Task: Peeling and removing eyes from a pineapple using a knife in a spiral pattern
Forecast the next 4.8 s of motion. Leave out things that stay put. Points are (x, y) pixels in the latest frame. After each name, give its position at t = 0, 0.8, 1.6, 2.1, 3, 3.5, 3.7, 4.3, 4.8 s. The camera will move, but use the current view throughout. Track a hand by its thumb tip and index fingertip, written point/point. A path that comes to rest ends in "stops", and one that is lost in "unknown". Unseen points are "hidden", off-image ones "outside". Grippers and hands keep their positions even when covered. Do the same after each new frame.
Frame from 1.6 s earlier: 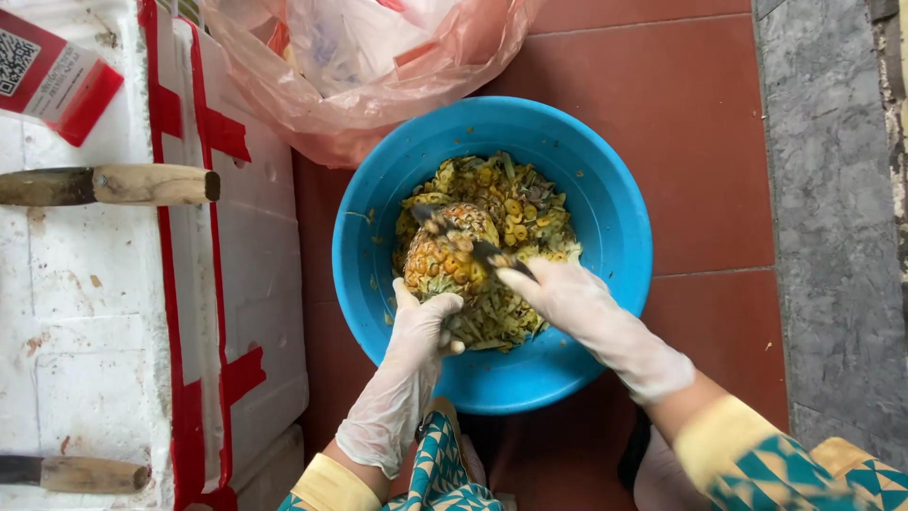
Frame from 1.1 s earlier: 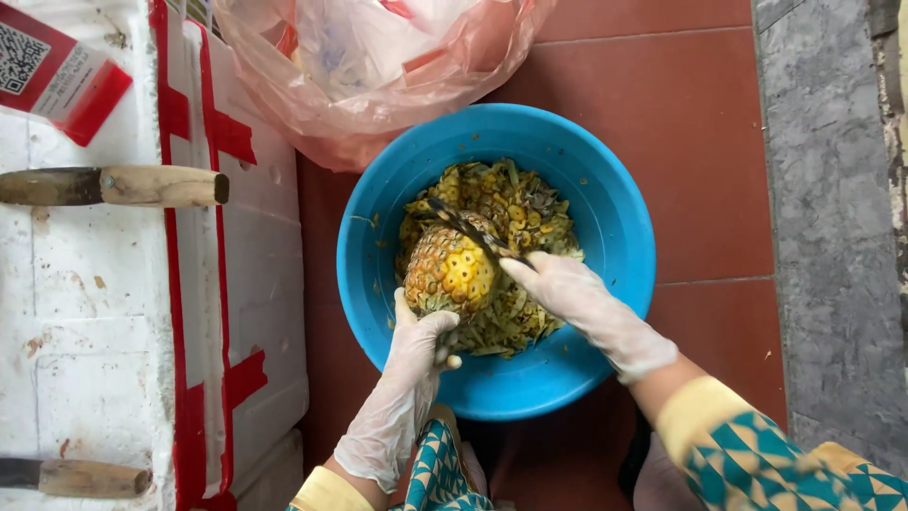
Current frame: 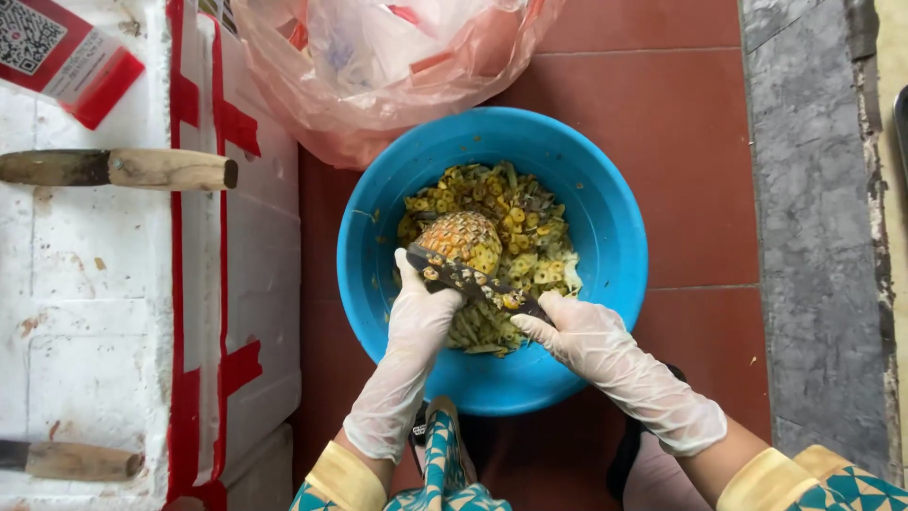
partly peeled pineapple: (457, 253) (461, 255) (453, 261) (447, 266) (451, 251) (447, 256) (449, 251) (446, 266) (442, 271)
dark-bladed knife with reddish-brown handle: (499, 295) (501, 282) (484, 237) (479, 227) (492, 293) (485, 256) (487, 277) (483, 245) (484, 242)
left hand: (471, 295)/(401, 245) (463, 306)/(402, 257) (456, 319)/(396, 266) (444, 324)/(389, 269) (463, 296)/(401, 265) (457, 300)/(399, 273) (455, 299)/(398, 268) (453, 316)/(400, 279) (438, 320)/(391, 283)
right hand: (516, 323)/(541, 314) (513, 303)/(540, 318) (484, 248)/(511, 266) (482, 239)/(504, 280) (505, 317)/(535, 323) (493, 274)/(515, 306) (495, 299)/(522, 310) (486, 260)/(509, 279) (486, 253)/(507, 276)

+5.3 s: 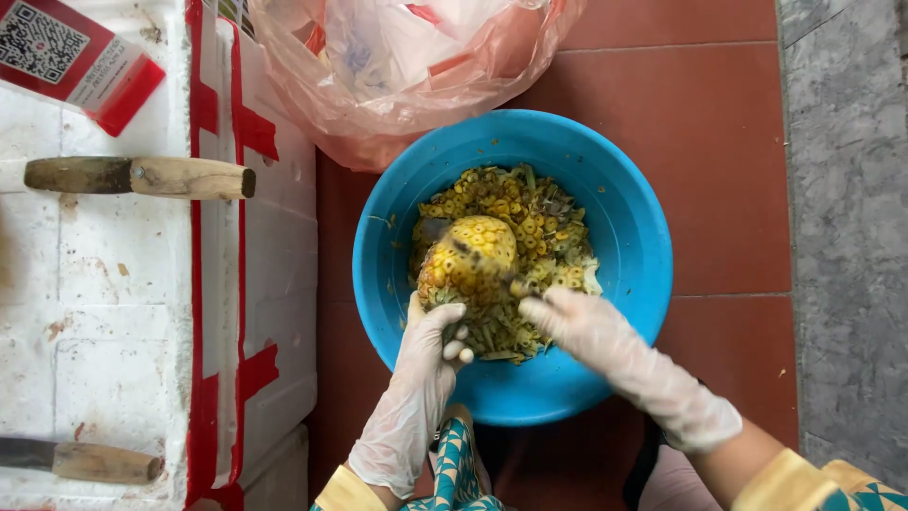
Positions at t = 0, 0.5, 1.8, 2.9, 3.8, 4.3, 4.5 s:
dark-bladed knife with reddish-brown handle: (506, 277) (493, 265) (513, 263) (498, 234) (546, 256) (511, 293) (497, 265)
left hand: (468, 303)/(434, 278) (474, 300)/(431, 292) (462, 316)/(429, 294) (452, 323)/(419, 298) (456, 330)/(419, 300) (466, 328)/(422, 298) (465, 328)/(420, 298)
right hand: (529, 281)/(547, 327) (493, 287)/(532, 298) (519, 278)/(541, 293) (500, 239)/(516, 275) (536, 245)/(536, 294) (508, 312)/(547, 326) (499, 288)/(530, 300)

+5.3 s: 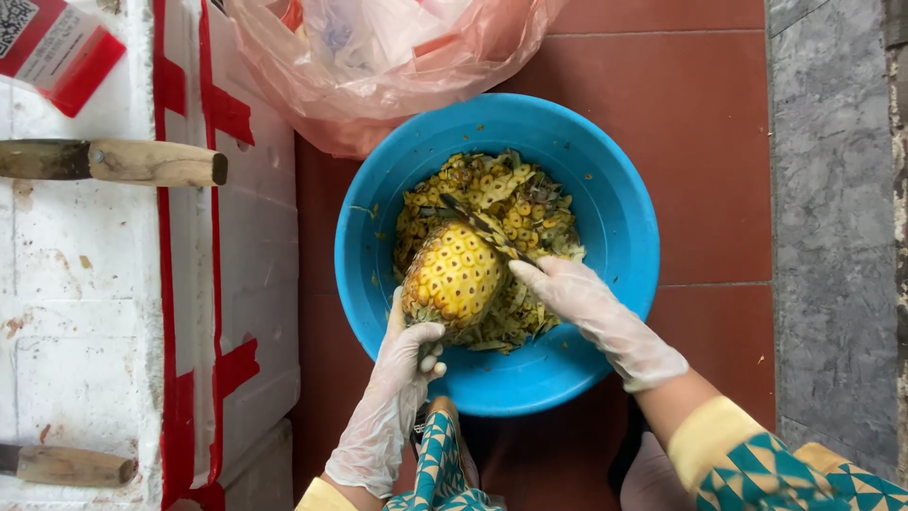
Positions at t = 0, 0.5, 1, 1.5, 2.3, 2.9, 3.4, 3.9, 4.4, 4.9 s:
partly peeled pineapple: (453, 275) (455, 277) (457, 272) (461, 255) (465, 252) (465, 257) (464, 263) (467, 271) (464, 261) (462, 263)
dark-bladed knife with reddish-brown handle: (504, 248) (500, 242) (536, 237) (501, 304) (507, 281) (511, 303) (512, 257) (502, 245) (481, 250) (494, 238)
left hand: (446, 326)/(403, 289) (443, 330)/(400, 290) (450, 330)/(405, 295) (472, 293)/(419, 243) (466, 315)/(408, 255) (461, 321)/(406, 254) (459, 325)/(405, 257) (467, 331)/(418, 258) (463, 327)/(409, 259) (454, 324)/(404, 255)
right hand: (512, 258)/(535, 291) (518, 250)/(541, 289) (528, 232)/(528, 282) (522, 332)/(550, 332) (517, 302)/(549, 320) (524, 325)/(547, 339) (527, 275)/(537, 317) (513, 262)/(534, 301) (489, 274)/(517, 293) (490, 249)/(515, 266)

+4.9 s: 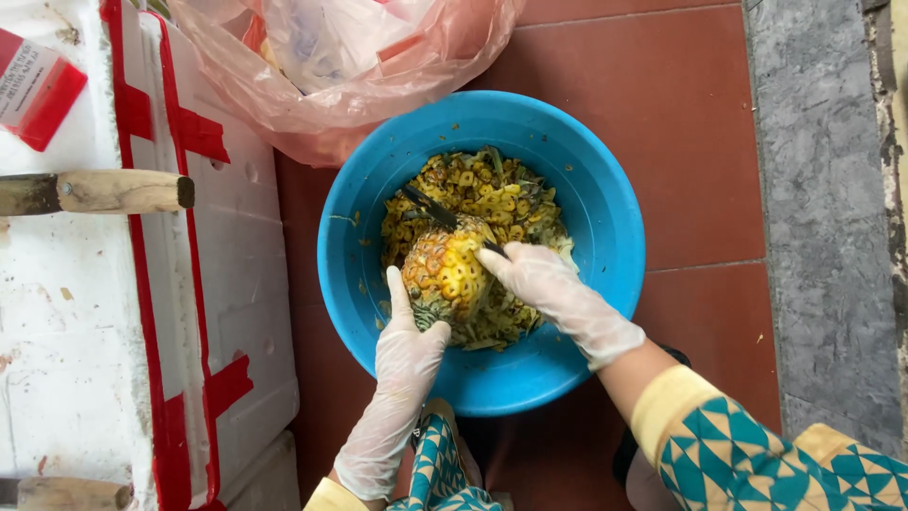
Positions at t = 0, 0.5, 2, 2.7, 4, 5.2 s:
partly peeled pineapple: (447, 268) (445, 271) (397, 296) (435, 247) (435, 253) (430, 272)
dark-bladed knife with reddish-brown handle: (480, 240) (475, 227) (540, 237) (480, 300) (461, 242) (485, 241)
left hand: (442, 331)/(388, 265) (437, 334)/(384, 266) (394, 357)/(353, 304) (446, 293)/(389, 260) (440, 308)/(378, 264) (424, 331)/(375, 273)
right hand: (475, 252)/(504, 266) (478, 240)/(505, 260) (542, 243)/(552, 299) (496, 324)/(523, 320) (465, 257)/(495, 273) (494, 250)/(518, 291)

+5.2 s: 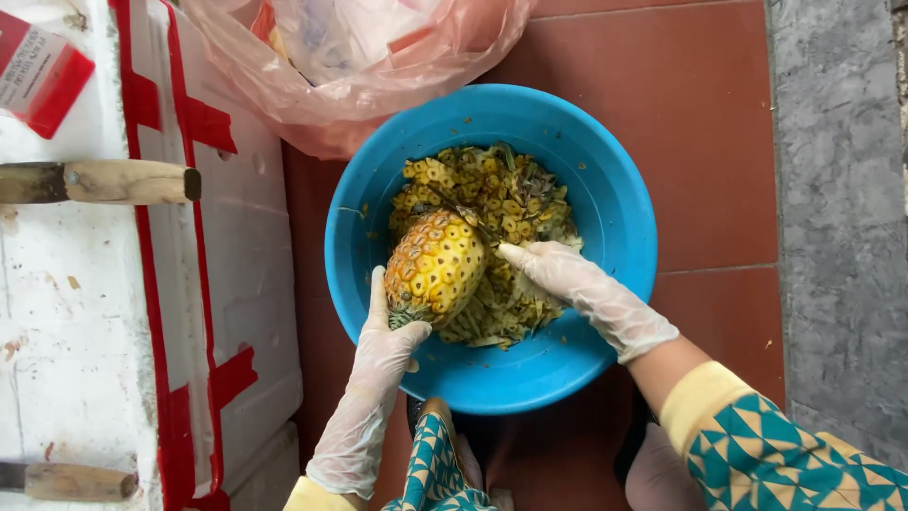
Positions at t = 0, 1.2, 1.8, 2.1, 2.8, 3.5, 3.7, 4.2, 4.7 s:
partly peeled pineapple: (434, 268) (434, 254) (434, 252) (433, 258) (441, 241) (442, 238) (438, 238) (444, 246) (443, 256)
dark-bladed knife with reddish-brown handle: (491, 238) (474, 231) (478, 243) (474, 218) (493, 291) (462, 250) (473, 263) (482, 254) (488, 242)
left hand: (426, 328)/(379, 267) (439, 296)/(388, 263) (429, 301)/(381, 268) (432, 306)/(385, 270) (449, 278)/(387, 246) (449, 285)/(388, 243) (445, 287)/(385, 245) (453, 297)/(391, 254) (450, 306)/(392, 258)
right hand: (499, 248)/(523, 289) (482, 250)/(506, 278) (488, 263)/(509, 281) (477, 232)/(507, 241) (508, 321)/(539, 319) (468, 277)/(507, 284) (486, 289)/(522, 308) (501, 273)/(519, 295) (496, 256)/(518, 285)

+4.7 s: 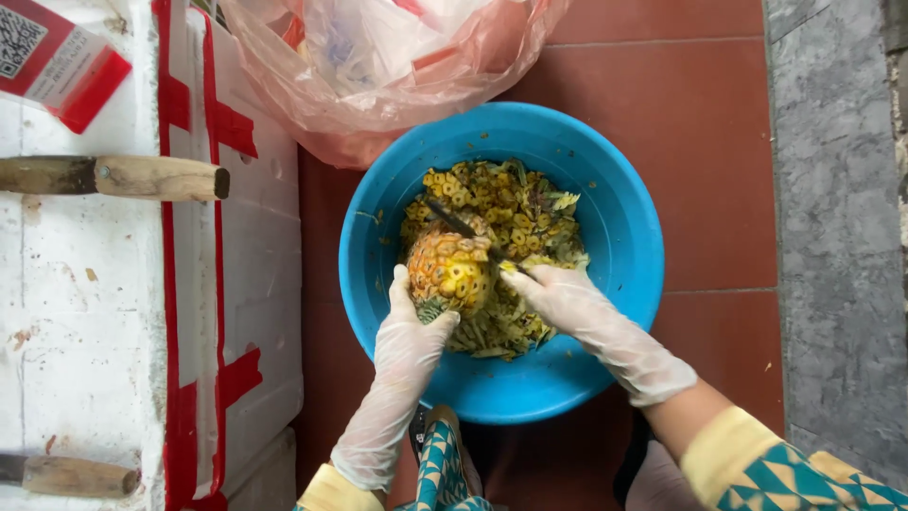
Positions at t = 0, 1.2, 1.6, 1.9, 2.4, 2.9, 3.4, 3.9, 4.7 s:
dark-bladed knife with reddish-brown handle: (495, 253) (536, 290) (574, 282) (496, 311) (471, 260) (479, 247) (484, 241) (519, 256) (549, 265)
left hand: (456, 314)/(400, 264) (446, 321)/(397, 276) (446, 312)/(398, 275) (444, 297)/(398, 269) (445, 303)/(401, 273) (443, 311)/(399, 279) (433, 323)/(394, 285) (430, 328)/(392, 287) (442, 303)/(411, 288)
right hand: (503, 266)/(522, 296) (528, 262)/(528, 326) (556, 286)/(567, 326) (515, 346)/(542, 345) (483, 280)/(505, 313) (487, 269)/(511, 287) (490, 255)/(508, 275) (511, 254)/(506, 300) (551, 264)/(546, 308)

